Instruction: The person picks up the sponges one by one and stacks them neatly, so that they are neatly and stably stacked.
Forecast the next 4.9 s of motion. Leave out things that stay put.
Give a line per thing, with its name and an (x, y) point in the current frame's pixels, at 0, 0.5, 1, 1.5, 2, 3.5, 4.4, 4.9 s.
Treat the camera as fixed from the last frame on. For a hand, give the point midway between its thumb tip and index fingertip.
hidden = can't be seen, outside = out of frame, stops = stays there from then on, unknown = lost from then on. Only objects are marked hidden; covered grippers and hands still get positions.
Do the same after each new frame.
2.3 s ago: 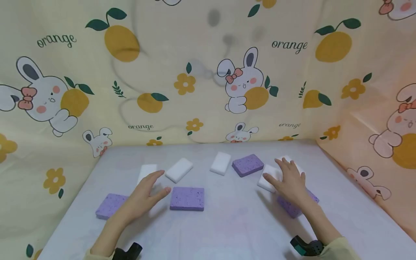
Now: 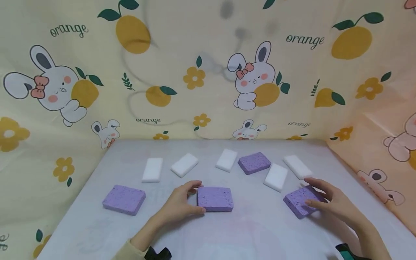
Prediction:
purple sponge: (304, 201) (304, 201) (304, 201) (305, 202) (304, 201) (292, 197) (280, 187) (276, 186)
right hand: (309, 189) (310, 197) (311, 197) (311, 198) (312, 197) (301, 193) (290, 187) (285, 188)

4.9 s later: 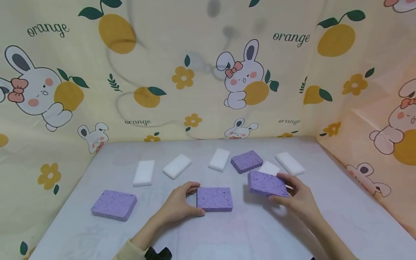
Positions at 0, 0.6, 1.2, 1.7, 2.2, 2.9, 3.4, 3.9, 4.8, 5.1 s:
purple sponge: (214, 199) (211, 200) (213, 208) stops
purple sponge: (268, 184) (236, 189) (216, 193) stops
left hand: (207, 197) (206, 197) (206, 197) (206, 197) (206, 197) (206, 197) (206, 198) (206, 197) (198, 202) (163, 205)
right hand: (277, 185) (247, 188) (226, 191) (225, 192) stops

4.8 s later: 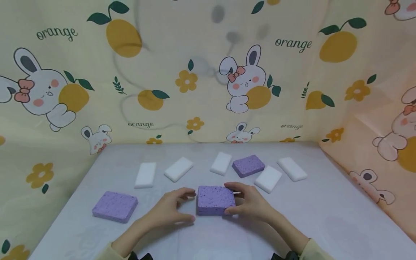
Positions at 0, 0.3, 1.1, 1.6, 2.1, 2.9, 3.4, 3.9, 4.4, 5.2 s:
purple sponge: (115, 207) (115, 207) (115, 207) (116, 206) (115, 207) (116, 206) (115, 207) (117, 204) (119, 199) (135, 198)
left hand: (199, 204) (164, 207) (111, 197) (112, 199) (114, 201) (113, 201) (110, 200) (111, 198) (113, 193) (130, 194)

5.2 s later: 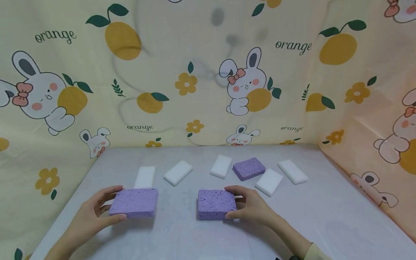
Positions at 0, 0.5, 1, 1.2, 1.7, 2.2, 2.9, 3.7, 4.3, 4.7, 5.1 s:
purple sponge: (217, 202) (217, 202) (218, 204) (218, 204) (216, 213) stops
purple sponge: (134, 203) (144, 202) (182, 195) (194, 190) (216, 195) (218, 201) (217, 198) stops
left hand: (129, 198) (139, 198) (175, 191) (188, 186) (208, 190) (211, 195) stops

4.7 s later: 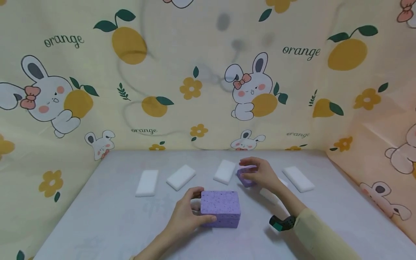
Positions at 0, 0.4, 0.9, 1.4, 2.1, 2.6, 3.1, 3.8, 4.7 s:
white sponge: (225, 172) (225, 172) (223, 173) (220, 175) (217, 178) (218, 179) (220, 175) (225, 170) (230, 177)
right hand: (244, 169) (239, 167) (235, 170) (231, 171) (228, 174) (228, 175) (231, 173) (235, 172) (241, 180)

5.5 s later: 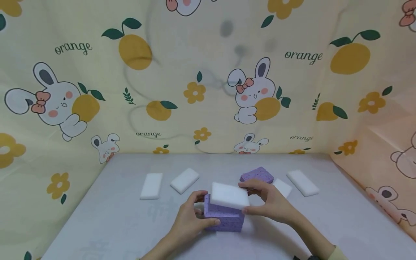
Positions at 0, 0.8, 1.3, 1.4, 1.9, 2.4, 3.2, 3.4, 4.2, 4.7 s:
white sponge: (229, 196) (224, 203) stops
left hand: (217, 205) (217, 205) (217, 205) (217, 205) (218, 205) (217, 205) (217, 206) (217, 205) (197, 196) (164, 180)
right hand: (245, 198) (239, 203) stops

